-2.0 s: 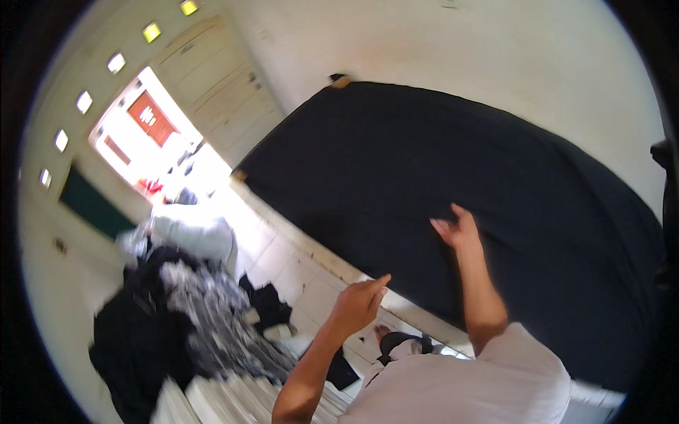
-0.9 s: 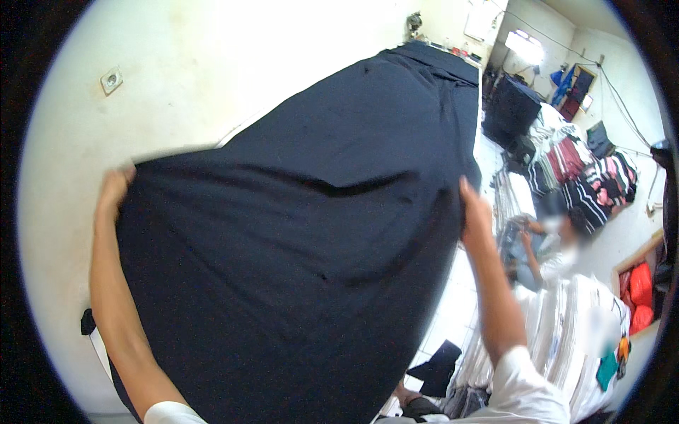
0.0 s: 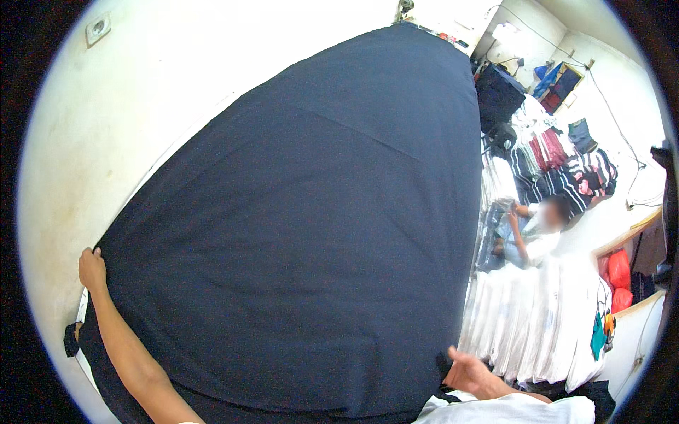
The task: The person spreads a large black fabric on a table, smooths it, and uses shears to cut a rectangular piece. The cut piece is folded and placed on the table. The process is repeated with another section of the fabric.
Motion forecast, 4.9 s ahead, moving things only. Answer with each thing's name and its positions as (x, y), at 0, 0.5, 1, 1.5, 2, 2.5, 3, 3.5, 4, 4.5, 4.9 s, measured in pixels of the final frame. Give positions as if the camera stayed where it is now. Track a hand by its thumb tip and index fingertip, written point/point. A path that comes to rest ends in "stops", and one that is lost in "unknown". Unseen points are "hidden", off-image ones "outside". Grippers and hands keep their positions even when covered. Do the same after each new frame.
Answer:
large black fabric sheet: (318, 223) (304, 225) (340, 210) (382, 185) (389, 188) (387, 195) (380, 185) (398, 126) (420, 97) (428, 74) (425, 66)
left hand: (93, 246)/(88, 250) (87, 240)/(86, 247) (161, 233)/(144, 221) (388, 363)/(360, 341) (442, 376)/(445, 359) (427, 378)/(425, 370) (441, 360)/(432, 356) (373, 193)/(349, 194) (432, 122)/(418, 112) (475, 116)/(470, 109) (462, 88)/(456, 80)
right hand: (447, 348)/(432, 345) (430, 381)/(425, 386) (440, 364)/(438, 365) (440, 316)/(438, 322) (470, 173)/(465, 176) (463, 162)/(463, 167) (462, 164)/(459, 167) (464, 134)/(461, 139) (465, 114)/(465, 119) (469, 99)/(469, 104) (467, 83)/(466, 86)

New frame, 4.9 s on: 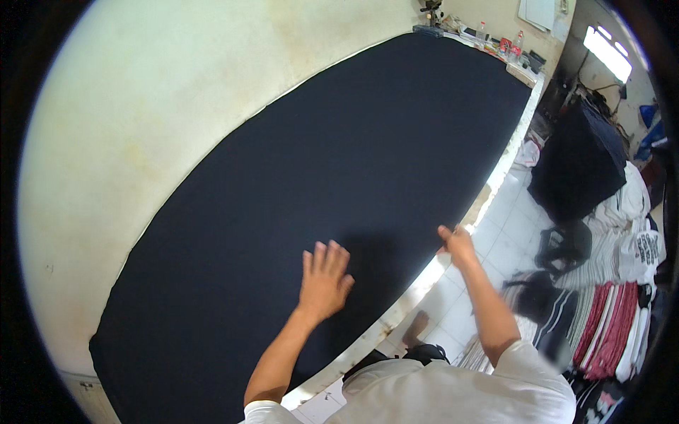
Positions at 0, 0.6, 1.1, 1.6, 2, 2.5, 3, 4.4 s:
large black fabric sheet: (297, 207) (390, 142) (412, 114) (421, 116) (354, 176) (245, 252) stops
left hand: (353, 282)/(348, 256) (445, 211)/(442, 187) (492, 169)/(488, 155) (517, 160)/(509, 149) (442, 216)/(421, 221) (433, 329)/(423, 330) (333, 418)/(324, 416) outside
right hand: (440, 223)/(442, 226) (485, 149)/(486, 158) (505, 122)/(505, 126) (521, 95)/(526, 91) (503, 96)/(504, 96) (404, 299)/(393, 295) (260, 404)/(250, 398) outside

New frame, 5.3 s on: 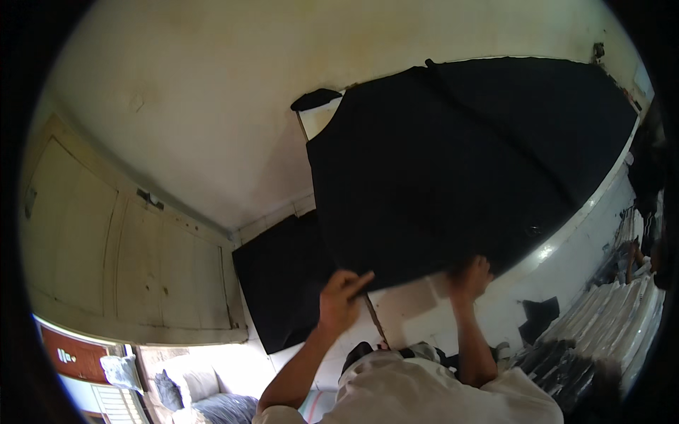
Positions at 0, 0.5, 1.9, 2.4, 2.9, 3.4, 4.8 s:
large black fabric sheet: (467, 164) (440, 169) (442, 153) (420, 127) (444, 146) (444, 147) (497, 163)
left hand: (356, 293)/(370, 271) (335, 185)/(336, 184) (312, 132)/(308, 130) (309, 80)/(307, 83) (304, 111)/(301, 116) (303, 121)/(300, 125) (413, 307)/(419, 299)
right hand: (454, 266)/(476, 254) (434, 297)/(443, 293) (414, 337)/(410, 334) (422, 334)/(411, 337) (413, 337)/(401, 343) (413, 339)/(404, 346) (528, 226)/(526, 228)

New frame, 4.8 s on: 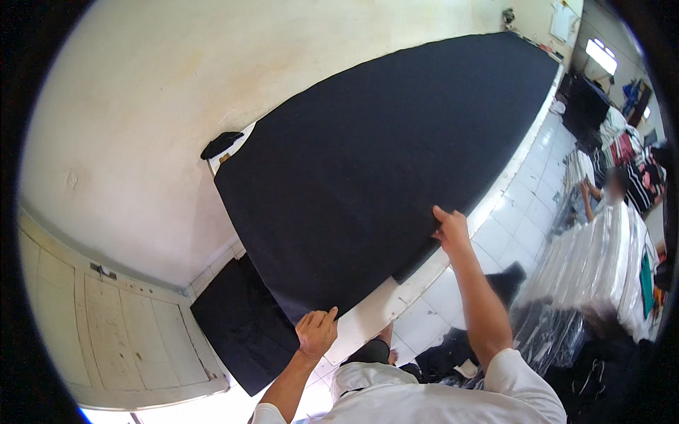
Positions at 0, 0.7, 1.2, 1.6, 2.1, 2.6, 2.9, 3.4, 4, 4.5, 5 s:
large black fabric sheet: (377, 159) (389, 162) (420, 142) (412, 141) (397, 167) (390, 166) (385, 160) (378, 169) (384, 163) stops
large tailor's shears: hidden hidden hidden hidden hidden hidden hidden (465, 250) (414, 229) (441, 296) (419, 292)
left hand: (333, 319)/(335, 311) (372, 304)/(373, 297) (372, 299)/(370, 295) (369, 309)/(364, 306) (362, 313)/(360, 307) (365, 299)/(364, 298) (363, 284)/(364, 283) (370, 304)/(367, 298) (327, 253)/(311, 244) (392, 281)/(388, 263) (393, 282)/(388, 265)
right hand: (433, 210)/(433, 212) (475, 182)/(476, 188) (498, 149)/(500, 159) (515, 131)/(519, 140) (494, 148)/(502, 142) (454, 237)/(451, 227) (427, 235)/(425, 227) (473, 265)/(474, 259) (434, 254)/(427, 252) (459, 334)/(458, 321) (429, 320)/(431, 318)

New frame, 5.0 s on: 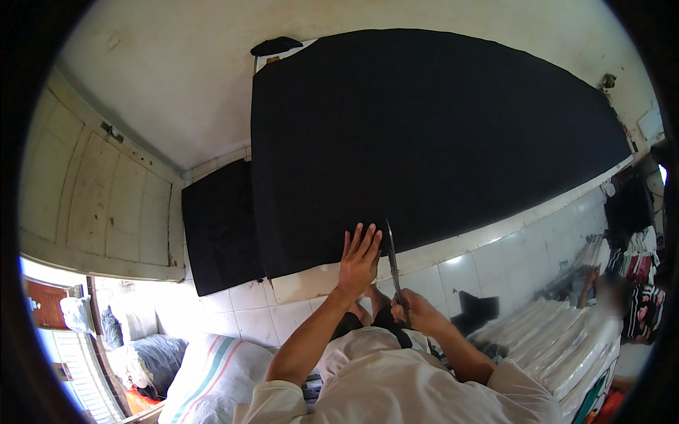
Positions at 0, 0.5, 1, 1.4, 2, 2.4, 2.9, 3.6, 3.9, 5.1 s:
large black fabric sheet: (430, 138) (430, 138) (430, 138) (430, 138) (420, 127) (417, 124) (410, 125) (410, 121) (411, 109) (410, 103)
large tailor's shears: (396, 276) (395, 262) (391, 234) (383, 211) (376, 180) (369, 161) (362, 139) (348, 109) (343, 94) (334, 66)
left hand: (377, 251)/(380, 232) (379, 252)/(382, 234) (376, 251)/(375, 231) (368, 253)/(368, 233) (356, 241)/(358, 229) (355, 242)/(358, 228) (352, 234)/(356, 226) (257, 203)/(255, 212) (258, 204)/(260, 217) (259, 206)/(262, 224)
right hand: (390, 309)/(394, 307) (388, 290)/(396, 297) (386, 258)/(391, 270) (381, 233)/(391, 252) (376, 194)/(386, 220) (367, 170)/(379, 196) (360, 148)/(371, 171) (347, 109)/(359, 134) (342, 95)/(355, 118) (327, 63)/(341, 78)

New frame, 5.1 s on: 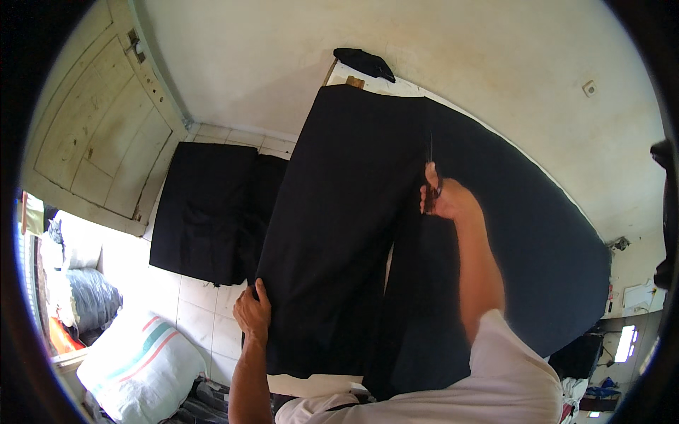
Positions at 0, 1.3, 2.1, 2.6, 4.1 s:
large black fabric sheet: (467, 238) (456, 230) (498, 258) stops
large tailor's shears: (432, 170) (432, 121) (449, 132) (489, 348) (487, 355)
long wooden plank: (355, 82) (355, 82) (355, 82) (355, 82) (413, 243)
narrow black fabric piece: hidden hidden (330, 231) (328, 239) (314, 256)
left hand: (258, 280)/(252, 290) (255, 284)/(253, 294) (255, 283)/(252, 286) (355, 336)/(354, 322) (304, 331)/(292, 333)
right hand: (428, 164)/(427, 186) (426, 112)/(428, 130) (448, 152)/(440, 161) (466, 363)/(478, 352) (397, 353)/(434, 339)

